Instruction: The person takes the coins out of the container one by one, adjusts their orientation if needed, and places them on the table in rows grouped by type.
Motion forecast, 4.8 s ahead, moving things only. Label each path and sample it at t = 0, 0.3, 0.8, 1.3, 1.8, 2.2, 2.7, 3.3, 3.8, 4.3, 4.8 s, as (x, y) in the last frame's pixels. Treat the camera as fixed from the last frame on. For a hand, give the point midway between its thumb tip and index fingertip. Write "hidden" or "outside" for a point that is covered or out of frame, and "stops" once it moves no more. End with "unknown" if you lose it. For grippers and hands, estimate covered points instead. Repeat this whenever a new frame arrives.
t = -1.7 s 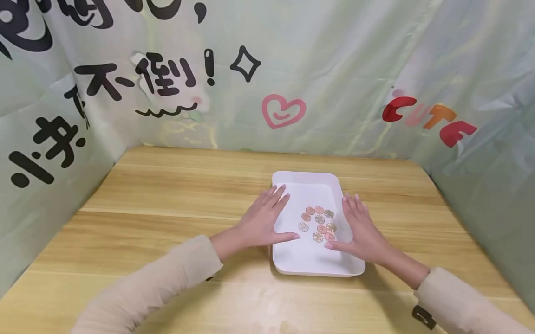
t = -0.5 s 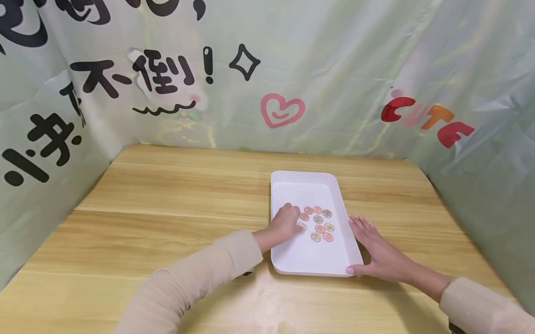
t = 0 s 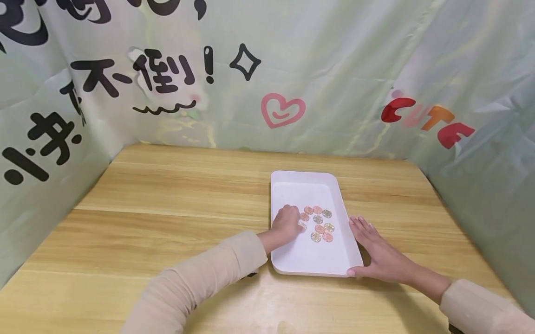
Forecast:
silver coin: (302, 225) (301, 225) (299, 223) (283, 211) (259, 209) stops
left hand: (306, 227) (306, 228) (302, 220) (285, 210) (262, 209) (257, 212) (256, 211) (281, 198) (304, 206) (310, 216) (309, 220)

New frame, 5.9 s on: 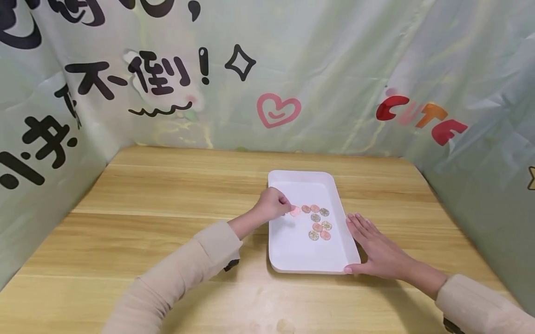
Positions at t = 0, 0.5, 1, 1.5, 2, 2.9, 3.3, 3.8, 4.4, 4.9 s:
copper coin: (295, 212) (274, 212) (255, 226) (255, 233) stops
left hand: (295, 211) (273, 215) (255, 227) (255, 236) (256, 225) (312, 220) (318, 229) (319, 236) (316, 236) (307, 226)

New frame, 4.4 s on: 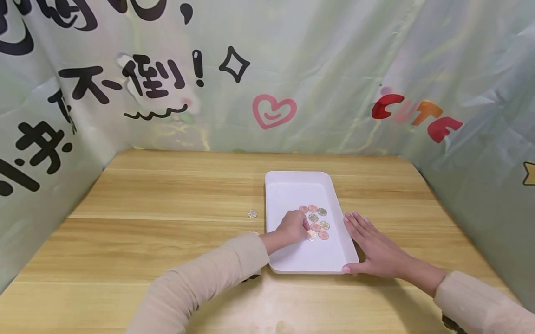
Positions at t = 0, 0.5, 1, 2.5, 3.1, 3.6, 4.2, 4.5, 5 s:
silver coin: (312, 235) (304, 229) (290, 215) (236, 213) stops
left hand: (313, 236) (305, 226) (289, 214) (233, 216) (237, 213) (255, 203) (292, 205) (306, 210) (318, 225)

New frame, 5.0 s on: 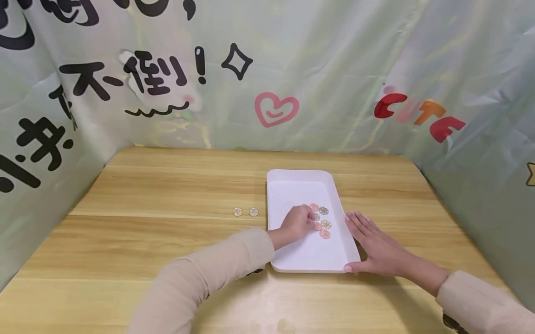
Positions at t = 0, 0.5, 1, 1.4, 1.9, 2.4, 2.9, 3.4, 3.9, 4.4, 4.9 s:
copper coin: (318, 226) (318, 226) (316, 227) (312, 230) (304, 225) (288, 216) (262, 216) (240, 230) (237, 233) stops
left hand: (320, 224) (321, 227) (319, 229) (316, 230) (306, 225) (289, 217) (261, 218) (239, 232) (236, 235) (235, 235) (252, 216)

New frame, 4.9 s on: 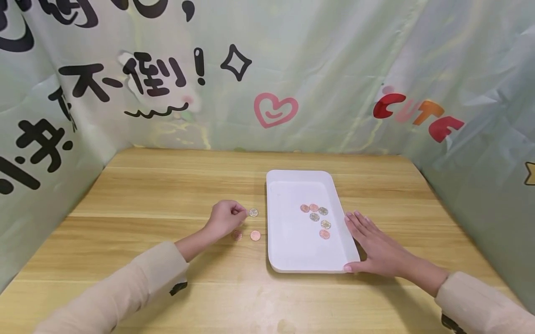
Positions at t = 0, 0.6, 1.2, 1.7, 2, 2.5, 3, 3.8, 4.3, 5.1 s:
copper coin: (305, 208) (305, 208) (305, 208) (305, 208) (305, 208) (305, 208) (305, 208) (318, 200) (312, 202) (275, 208)
left hand: (252, 217) (285, 200) (317, 179) (328, 175) (320, 185) (313, 206) (307, 206) (319, 196) (312, 201) (275, 210)

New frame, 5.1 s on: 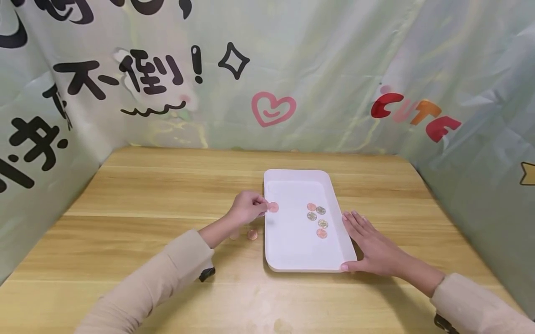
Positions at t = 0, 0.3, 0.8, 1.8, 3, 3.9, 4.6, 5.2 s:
copper coin: (273, 207) (256, 212) (231, 219) (214, 235) hidden (214, 236) stops
left hand: (273, 209) (258, 214) (230, 221) (212, 240) (266, 210) (316, 203) (316, 216) (313, 218)

